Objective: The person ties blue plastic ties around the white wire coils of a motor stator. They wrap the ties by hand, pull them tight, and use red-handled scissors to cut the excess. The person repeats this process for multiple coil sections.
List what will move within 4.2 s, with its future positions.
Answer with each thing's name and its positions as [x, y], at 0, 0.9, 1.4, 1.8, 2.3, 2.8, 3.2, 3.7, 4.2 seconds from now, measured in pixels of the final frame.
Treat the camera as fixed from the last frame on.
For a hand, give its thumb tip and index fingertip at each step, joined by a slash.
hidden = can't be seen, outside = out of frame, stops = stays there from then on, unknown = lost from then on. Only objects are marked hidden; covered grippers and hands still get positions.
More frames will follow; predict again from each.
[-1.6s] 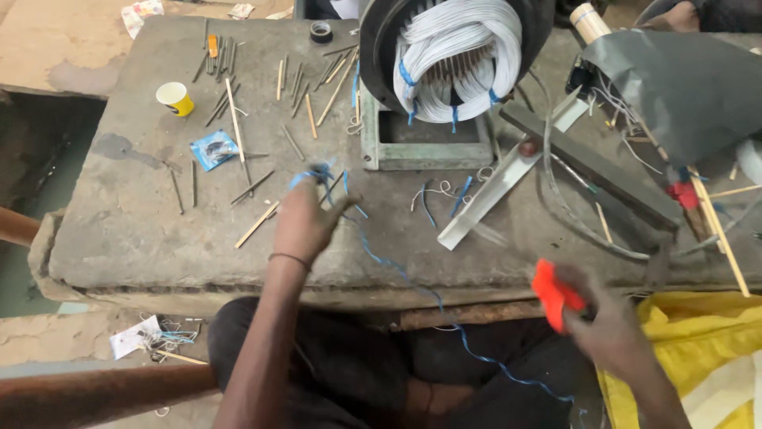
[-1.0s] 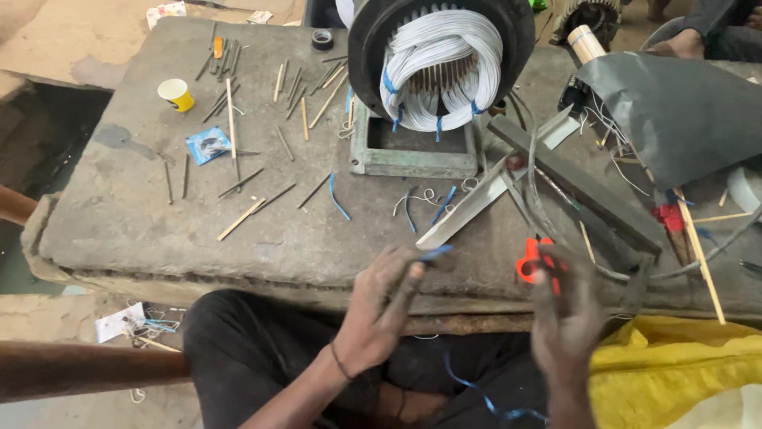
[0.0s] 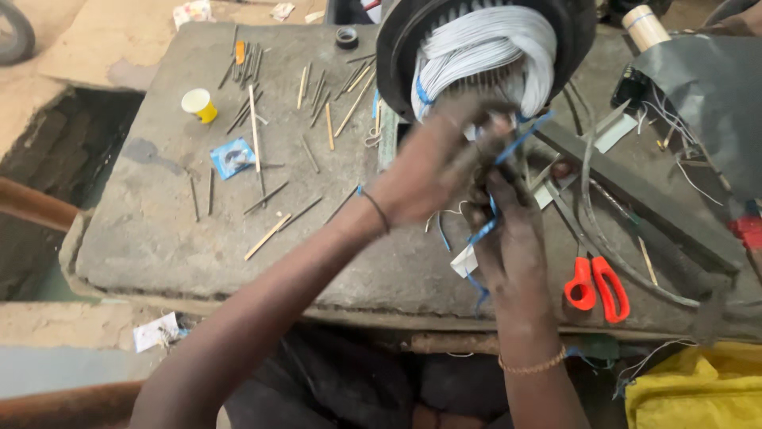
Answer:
long blue plastic tie: [491, 220] [447, 155] [438, 145] [439, 153] [431, 148] [421, 149] [423, 145] [456, 122] [455, 77]
left hand: [497, 123]/[500, 100] [449, 16]/[465, 14] [445, 16]/[470, 8] [438, 23]/[470, 9] [432, 27]/[463, 7] [434, 25]/[462, 8] [398, 35]/[419, 13] [436, 165]/[463, 159] [442, 116]/[437, 123]
right hand: [497, 174]/[494, 157] [471, 76]/[469, 76] [466, 60]/[464, 58] [475, 63]/[470, 59] [474, 65]/[481, 48] [475, 47]/[463, 43] [442, 61]/[443, 50] [452, 153]/[457, 130] [471, 133]/[464, 120]

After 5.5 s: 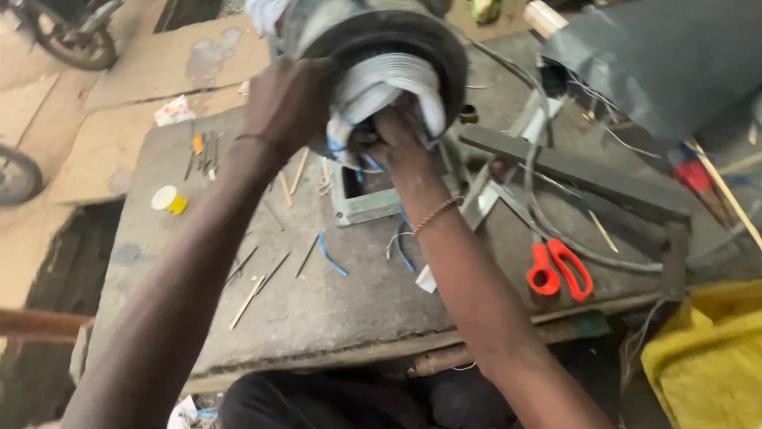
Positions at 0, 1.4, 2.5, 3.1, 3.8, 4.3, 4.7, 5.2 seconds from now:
long blue plastic tie: [369, 162] [345, 181] [421, 277] [340, 292] [410, 278] [420, 267] [415, 264] [423, 274]
left hand: [331, 82]/[337, 75] [302, 69]/[284, 58] [351, 133]/[353, 129] [266, 207]/[291, 209] [378, 130]/[362, 129] [381, 119]/[373, 123] [379, 116]/[371, 127] [371, 111]/[360, 127]
right hand: [365, 75]/[365, 90] [330, 91]/[312, 103] [391, 132]/[368, 100] [368, 64]/[357, 82] [376, 6]/[357, 42] [408, 72]/[384, 103] [423, 117]/[400, 140] [426, 116]/[397, 139]

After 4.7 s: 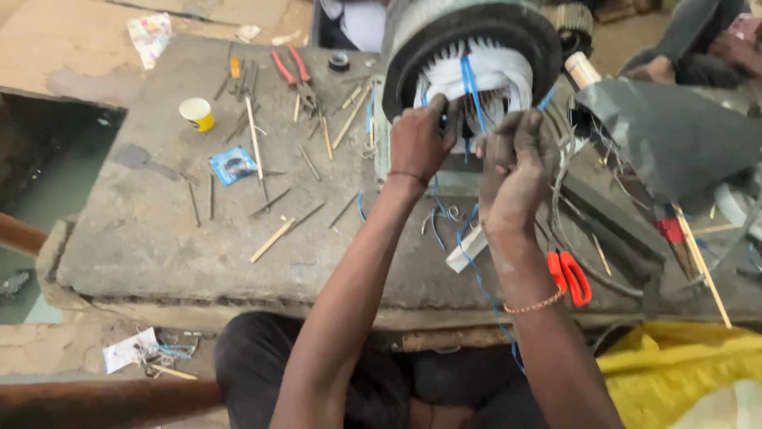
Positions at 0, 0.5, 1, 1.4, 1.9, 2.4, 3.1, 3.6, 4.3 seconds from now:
long blue plastic tie: [461, 244] [471, 254] [465, 241] [455, 217] [438, 234] [451, 100] [436, 211] [437, 209] [431, 211]
left hand: [456, 106]/[442, 113] [460, 99]/[440, 110] [459, 94]/[444, 90] [456, 92]/[444, 90] [461, 114]/[433, 108] [449, 110]/[431, 115] [433, 114]/[426, 128] stops
right hand: [540, 118]/[506, 131] [544, 118]/[506, 130] [538, 130]/[501, 141] [541, 142]/[505, 153] [536, 161]/[506, 173] [500, 158]/[478, 159] [445, 118]/[435, 117] [448, 111]/[437, 116] [432, 122]/[425, 121]

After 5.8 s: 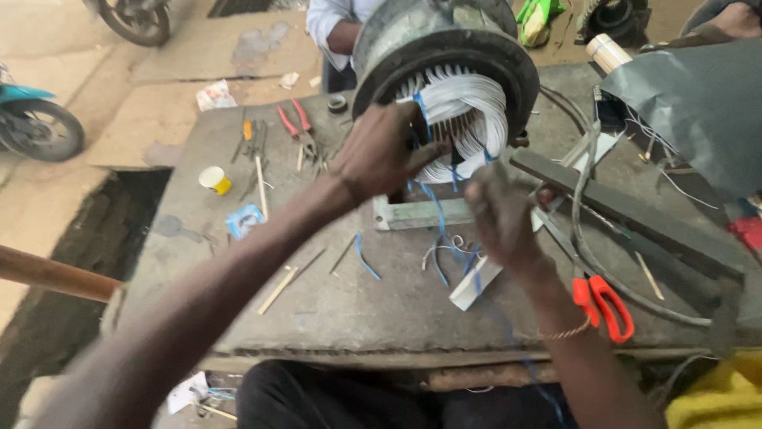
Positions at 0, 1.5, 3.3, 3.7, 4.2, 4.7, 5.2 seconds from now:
long blue plastic tie: [443, 226] [415, 286] [460, 234] [426, 279] [423, 245] [437, 279] [443, 270]
left hand: [444, 153]/[417, 141] [389, 133]/[359, 104] [371, 11]/[358, 37] [407, 134]/[388, 126] [424, 128]/[401, 150] [407, 113]/[409, 123] [414, 135]/[405, 129]
right hand: [480, 177]/[480, 190] [434, 165]/[436, 170] [468, 143]/[458, 155] [494, 133]/[477, 147] [472, 165]/[458, 172] [445, 142]/[436, 158] [414, 103]/[413, 87]

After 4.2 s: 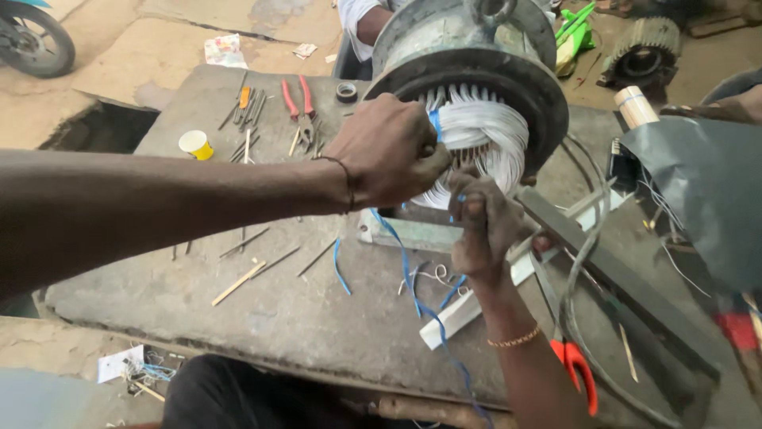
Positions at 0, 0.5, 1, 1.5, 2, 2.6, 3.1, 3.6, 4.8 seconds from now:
red-handled scissors: [560, 336] [560, 336] [560, 336] [560, 336] [560, 336] [560, 336] [560, 336] [560, 336] [474, 279]
long blue plastic tie: [408, 276] [414, 312] [423, 305] [441, 310] [436, 321] [455, 342] outside outside hidden
left hand: [438, 151]/[407, 168] [424, 131]/[423, 139] [425, 155]/[417, 145] [438, 153]/[447, 156] [437, 176]/[424, 160] [435, 230]/[422, 211] outside/[473, 419] outside unknown
right hand: [481, 205]/[463, 206] [457, 172]/[443, 184] [434, 120]/[437, 103] [476, 124]/[502, 120] [465, 131]/[478, 141] [565, 86]/[576, 83] unknown

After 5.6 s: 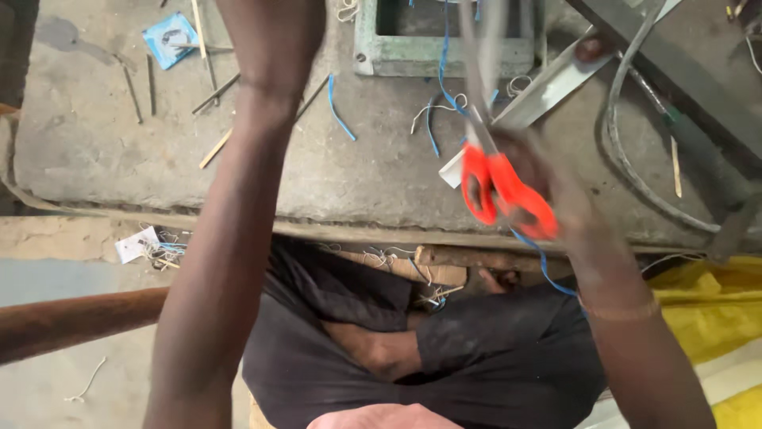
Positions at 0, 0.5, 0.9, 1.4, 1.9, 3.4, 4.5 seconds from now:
red-handled scissors: [481, 137] [538, 81] [482, 50] [492, 140] [488, 154] [488, 154] outside
long blue plastic tie: hidden [448, 194] [439, 175] [426, 201] [462, 112] [494, 193] [464, 173]
right hand: [503, 210]/[475, 131] [580, 136]/[545, 80] [531, 96]/[482, 51] [544, 158]/[512, 125] outside [560, 182]/[557, 130] [536, 12]/outside

